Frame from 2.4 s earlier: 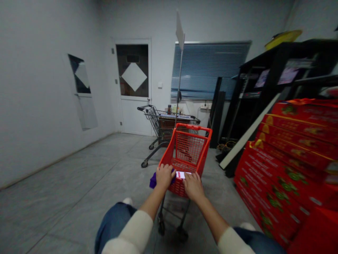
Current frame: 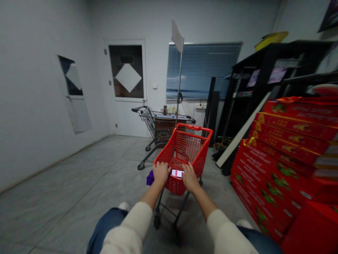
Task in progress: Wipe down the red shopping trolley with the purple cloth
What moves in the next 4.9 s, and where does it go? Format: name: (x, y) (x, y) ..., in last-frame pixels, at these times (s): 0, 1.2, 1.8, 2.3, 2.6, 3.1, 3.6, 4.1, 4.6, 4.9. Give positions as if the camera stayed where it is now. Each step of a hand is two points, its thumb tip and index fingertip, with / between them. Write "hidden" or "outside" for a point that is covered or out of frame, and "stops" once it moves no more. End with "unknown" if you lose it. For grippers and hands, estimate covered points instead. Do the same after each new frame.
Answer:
red shopping trolley: (183, 157) (184, 157) (185, 158) (185, 157) (187, 157) (188, 160) (190, 160) (193, 161) (196, 164) (196, 164)
left hand: (170, 167)/(167, 167) (170, 167)/(167, 167) (172, 170)/(169, 169) (174, 173)/(171, 172) (172, 169)/(169, 169) (168, 168)/(165, 168) (167, 165)/(164, 165) (164, 166)/(161, 166) (165, 164)/(161, 165) (172, 163)/(168, 164)
right hand: (184, 172)/(182, 164) (186, 174)/(184, 165) (185, 174)/(184, 167) (183, 170)/(181, 163) (185, 168)/(185, 162) (177, 169)/(179, 164) stops

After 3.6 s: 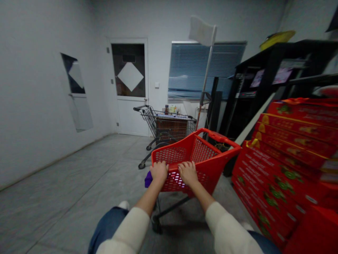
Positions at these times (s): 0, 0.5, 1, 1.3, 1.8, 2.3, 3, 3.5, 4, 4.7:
red shopping trolley: (192, 161) (195, 162) (198, 165) (198, 165) (199, 165) (198, 165) (199, 168) (195, 167) (194, 166) (189, 167)
purple cloth: (149, 179) (146, 179) (146, 177) (155, 175) (151, 176) (147, 176) (148, 173) (150, 173) stops
right hand: (179, 167)/(178, 165) (179, 167)/(178, 166) (180, 168)/(179, 168) (180, 168)/(178, 169) (179, 169)/(177, 168) (188, 165)/(187, 163) (182, 166)/(182, 167) (177, 166)/(176, 167) (181, 164)/(180, 165) (184, 164)/(183, 167)

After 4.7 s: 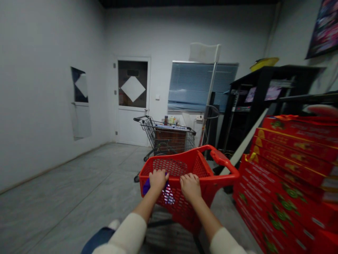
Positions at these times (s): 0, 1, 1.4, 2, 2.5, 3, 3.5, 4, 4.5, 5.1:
red shopping trolley: (186, 181) (184, 182) (183, 183) (182, 181) (181, 182) (180, 182) (180, 182) (177, 182) (176, 184) (173, 183)
purple cloth: (147, 186) (148, 187) (148, 186) (154, 187) (161, 186) (151, 186) (150, 186) (153, 184) (163, 185) (158, 182)
left hand: (167, 173)/(164, 173) (167, 173)/(165, 173) (168, 174)/(165, 173) (173, 174)/(170, 174) (181, 173)/(177, 173) (171, 173)/(168, 173) (171, 173)/(167, 173) (173, 172)/(169, 172) (183, 171)/(179, 171) (178, 169)/(174, 169)
right hand: (181, 178)/(181, 181) (181, 178)/(180, 181) (181, 179)/(180, 181) (187, 176)/(187, 177) (189, 177)/(189, 180) (188, 177)/(188, 180) (188, 177)/(188, 180) (188, 175)/(187, 176) (189, 175)/(188, 176) (184, 174)/(183, 172)

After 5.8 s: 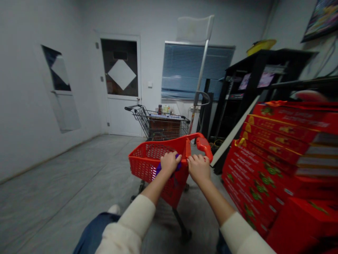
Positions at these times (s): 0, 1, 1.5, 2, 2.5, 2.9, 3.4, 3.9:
purple cloth: (160, 169) (151, 168) (161, 167) (159, 166) (159, 167) (158, 166) (158, 164) (160, 163)
left hand: (181, 155)/(178, 156) (169, 156)/(166, 157) (182, 154)/(178, 156) (182, 154)/(178, 154) (182, 154)/(178, 155) (180, 153)/(176, 154) (180, 151)/(177, 153) (186, 152)/(182, 153)
right hand: (188, 159)/(190, 160) (198, 157)/(197, 157) (195, 157)/(195, 159) (189, 157)/(188, 156) (197, 156)/(192, 154) (197, 155)/(193, 152) (192, 153)/(188, 149) (190, 154)/(188, 149)

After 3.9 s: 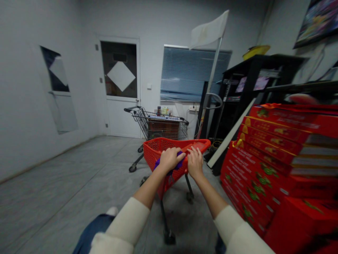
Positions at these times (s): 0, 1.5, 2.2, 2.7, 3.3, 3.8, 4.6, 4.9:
purple cloth: (159, 164) (160, 163) (142, 166) (146, 162) (145, 158) (149, 159) (144, 159) (138, 160)
left hand: (185, 153)/(181, 154) (169, 151)/(168, 153) (166, 152)/(163, 152) (172, 152)/(167, 151) (170, 149)/(166, 148) (171, 147)/(166, 147) (168, 148)/(164, 147) (161, 147)/(158, 147)
right hand: (189, 155)/(187, 150) (189, 151)/(187, 146) (187, 151)/(184, 147) (183, 152)/(180, 147) (181, 152)/(179, 147) (179, 153)/(178, 147) (178, 153)/(177, 147) (175, 152)/(175, 147)

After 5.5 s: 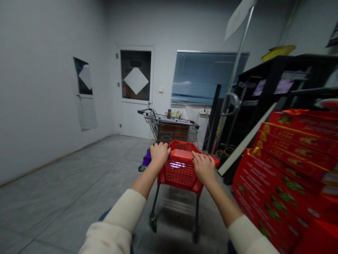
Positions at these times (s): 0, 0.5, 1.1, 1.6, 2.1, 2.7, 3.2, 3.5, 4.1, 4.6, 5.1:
purple cloth: (148, 158) (155, 159) (157, 158) (156, 155) (156, 152) (158, 155) (152, 153) (161, 157) (158, 154) (150, 153) (157, 153)
left hand: (170, 148)/(166, 148) (178, 150)/(174, 149) (180, 150)/(176, 148) (178, 147)/(175, 147) (178, 147)/(174, 145) (180, 148)/(175, 146) (174, 145)/(170, 144) (187, 153)/(183, 150) (180, 148)/(177, 147) (172, 145)/(169, 145) (183, 152)/(180, 150)

